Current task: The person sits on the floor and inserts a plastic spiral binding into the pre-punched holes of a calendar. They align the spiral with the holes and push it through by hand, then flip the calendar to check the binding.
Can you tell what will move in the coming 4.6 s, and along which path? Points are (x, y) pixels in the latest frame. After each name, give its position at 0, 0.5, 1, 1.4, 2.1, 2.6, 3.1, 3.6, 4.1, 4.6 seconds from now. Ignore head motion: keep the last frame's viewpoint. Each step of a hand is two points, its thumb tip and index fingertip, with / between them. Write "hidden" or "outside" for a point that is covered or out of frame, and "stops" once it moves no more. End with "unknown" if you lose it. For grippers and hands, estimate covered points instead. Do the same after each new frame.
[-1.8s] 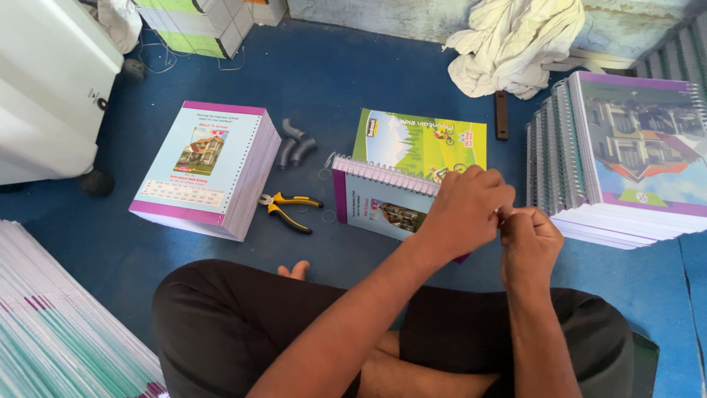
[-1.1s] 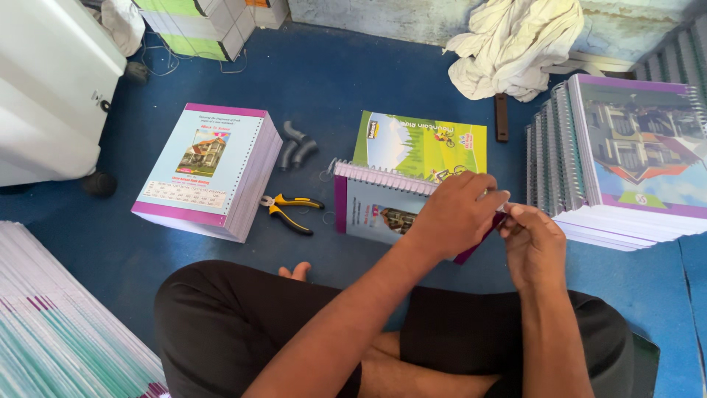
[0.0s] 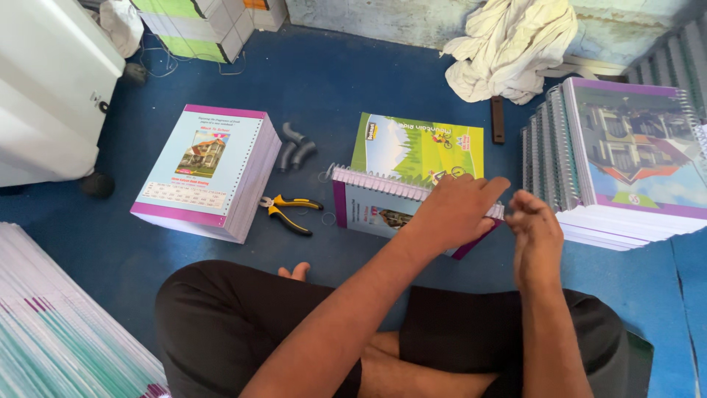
spiral-bound calendar with blue and purple cover: (407, 209) (414, 208) (413, 208) (412, 208) (420, 205) (419, 205) (413, 207) (406, 204) (405, 202) (401, 201)
left hand: (491, 224)/(499, 191) (574, 341)/(581, 271) (540, 340)/(550, 286) (344, 188)/(344, 141) (363, 195)/(353, 178) (362, 200)/(351, 172) (362, 202)/(357, 179) (293, 229)/(300, 205) (341, 195)/(338, 164) (339, 192)/(341, 176)
right hand: (521, 212)/(520, 192) (466, 222)/(475, 207) (464, 221)/(473, 207) (461, 218)/(474, 201) (471, 209)/(487, 194) (468, 213)/(491, 182) (412, 206)/(432, 154) (405, 201)/(413, 169) (397, 195)/(412, 161) (342, 189)/(349, 170)

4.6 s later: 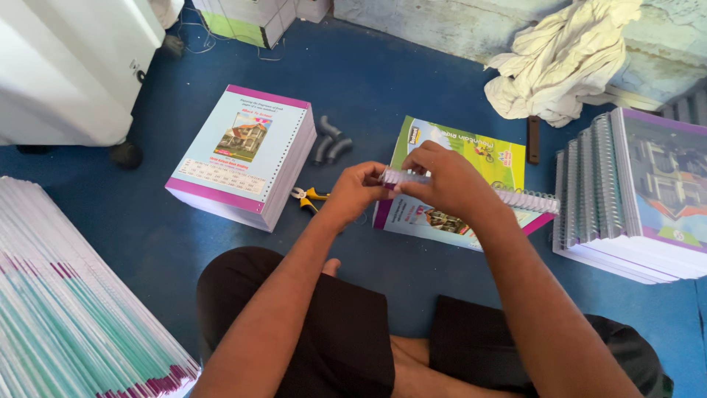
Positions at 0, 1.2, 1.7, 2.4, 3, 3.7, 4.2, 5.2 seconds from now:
yellow and black pliers: (312, 200) (312, 200) (312, 200) (312, 200) (312, 200) (312, 200) (312, 200) (324, 209)
left hand: (392, 194)/(394, 178) (393, 195)/(396, 180) (393, 195)/(396, 181) (395, 195)/(397, 181) (395, 195)/(397, 181) (395, 193)/(396, 179) (395, 193)/(397, 179) (337, 209)/(337, 194)
right hand: (403, 191)/(410, 173) (421, 196)/(426, 173) (439, 196)/(454, 140) (468, 206)/(485, 145) (490, 210)/(510, 148) (511, 211)/(526, 161) (482, 204)/(494, 163) (428, 214)/(431, 194)

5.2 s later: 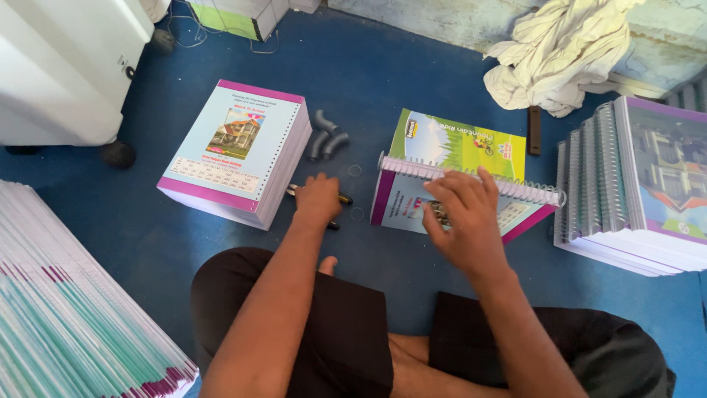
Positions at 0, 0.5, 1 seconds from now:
yellow and black pliers: (320, 203) (332, 214) (347, 220)
left hand: (334, 203)/(334, 188) (340, 202)/(343, 193) (350, 208)/(349, 191)
right hand: (425, 207)/(427, 186) (406, 238)/(403, 221) (397, 221)/(376, 232)

